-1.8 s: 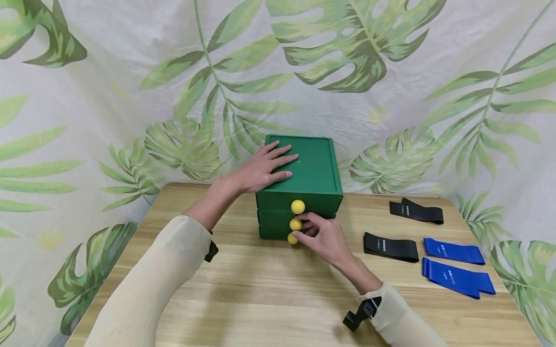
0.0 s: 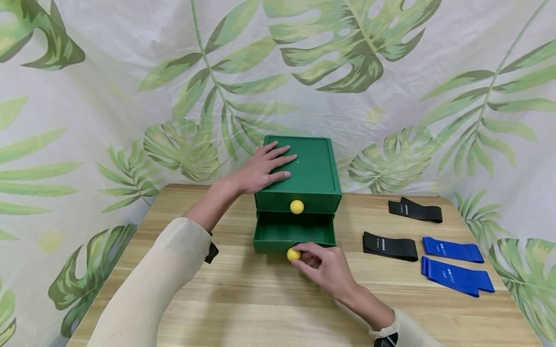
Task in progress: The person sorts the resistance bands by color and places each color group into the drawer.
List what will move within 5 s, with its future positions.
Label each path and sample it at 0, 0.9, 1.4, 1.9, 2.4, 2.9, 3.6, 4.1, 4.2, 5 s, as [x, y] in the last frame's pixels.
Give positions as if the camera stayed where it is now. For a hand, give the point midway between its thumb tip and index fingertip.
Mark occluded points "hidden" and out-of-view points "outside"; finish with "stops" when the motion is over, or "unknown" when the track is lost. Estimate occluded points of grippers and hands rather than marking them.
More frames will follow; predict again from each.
green drawer with yellow knob: [294, 241] [294, 250] stops
black resistance band: [390, 247] [390, 247] [390, 247] [390, 247] [390, 247] [390, 247] [379, 244] stops
right hand: [282, 257] [282, 276] [283, 280] [301, 275] [333, 248] [347, 241] [354, 242] stops

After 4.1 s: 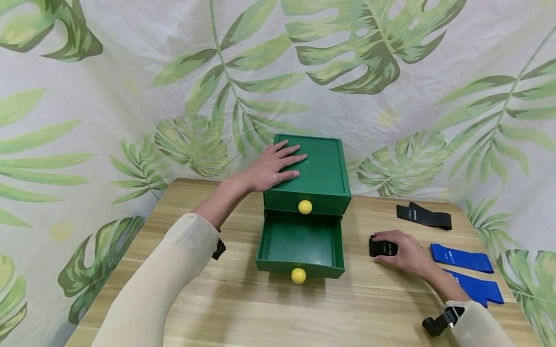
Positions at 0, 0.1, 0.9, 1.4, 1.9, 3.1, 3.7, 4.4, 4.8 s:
black resistance band: [388, 249] [388, 249] [387, 249] [387, 249] [386, 245] [383, 235] [376, 225] [342, 224] [329, 236]
right hand: [362, 247] [362, 247] [361, 249] [362, 246] [366, 241] [374, 221] [366, 210] [333, 211] [315, 225]

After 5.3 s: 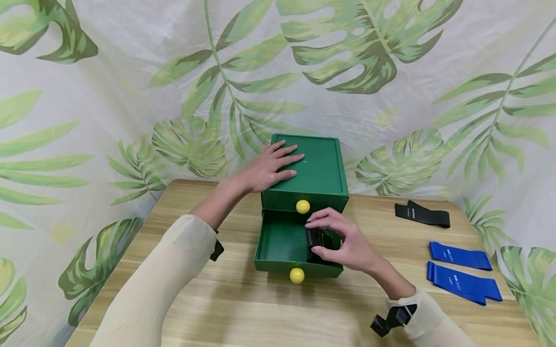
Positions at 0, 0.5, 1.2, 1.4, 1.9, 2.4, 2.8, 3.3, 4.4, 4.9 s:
black resistance band: [317, 243] [310, 243] [296, 252] stops
right hand: [300, 237] [289, 239] [286, 239] [291, 238] [314, 235] [343, 228] [360, 221] [375, 216] [402, 214] [407, 215]

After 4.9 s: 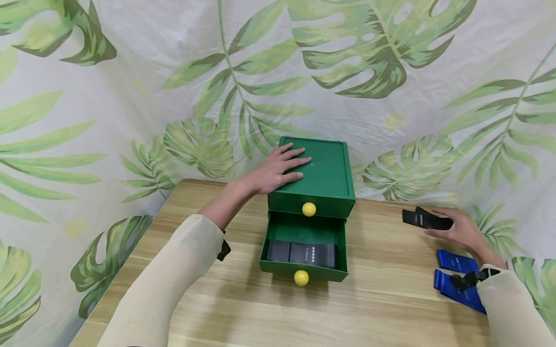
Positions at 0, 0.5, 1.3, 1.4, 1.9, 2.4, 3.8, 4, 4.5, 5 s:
black resistance band: [427, 220] [427, 221] [420, 225] [420, 226] [419, 226] [418, 226] [415, 219] [413, 218] [405, 218] [397, 217]
right hand: [415, 221] [415, 221] [409, 224] [409, 225] [406, 225] [405, 226] [402, 213] [399, 211] [393, 210] [385, 209]

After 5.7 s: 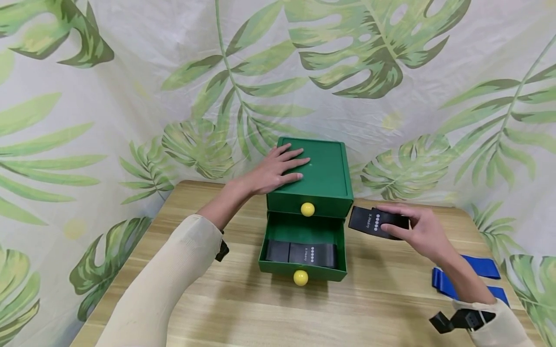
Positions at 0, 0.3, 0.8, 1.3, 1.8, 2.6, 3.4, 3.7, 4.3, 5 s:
black resistance band: [378, 223] [371, 228] [357, 235] [336, 238] [316, 240] [303, 247] stops
right hand: [367, 216] [360, 221] [347, 227] [326, 231] [306, 232] [289, 240] [294, 240] [297, 247] [293, 275] [292, 283]

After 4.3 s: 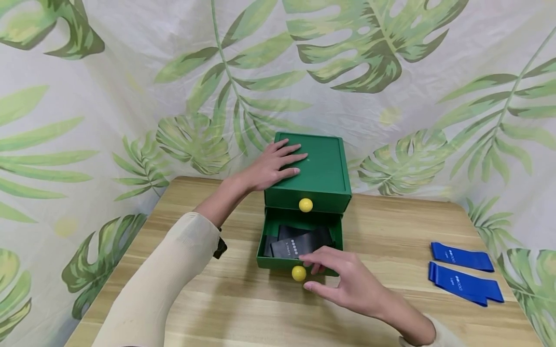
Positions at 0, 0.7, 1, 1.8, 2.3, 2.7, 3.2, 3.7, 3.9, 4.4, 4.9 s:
green drawer with yellow knob: [300, 252] [300, 252] [300, 252] [300, 249] [301, 242] [301, 233] [302, 225] [303, 217] stops
right hand: [291, 272] [290, 279] [288, 279] [289, 269] [288, 257] [289, 243] [290, 231] [291, 223] [291, 223] [294, 227] [294, 237]

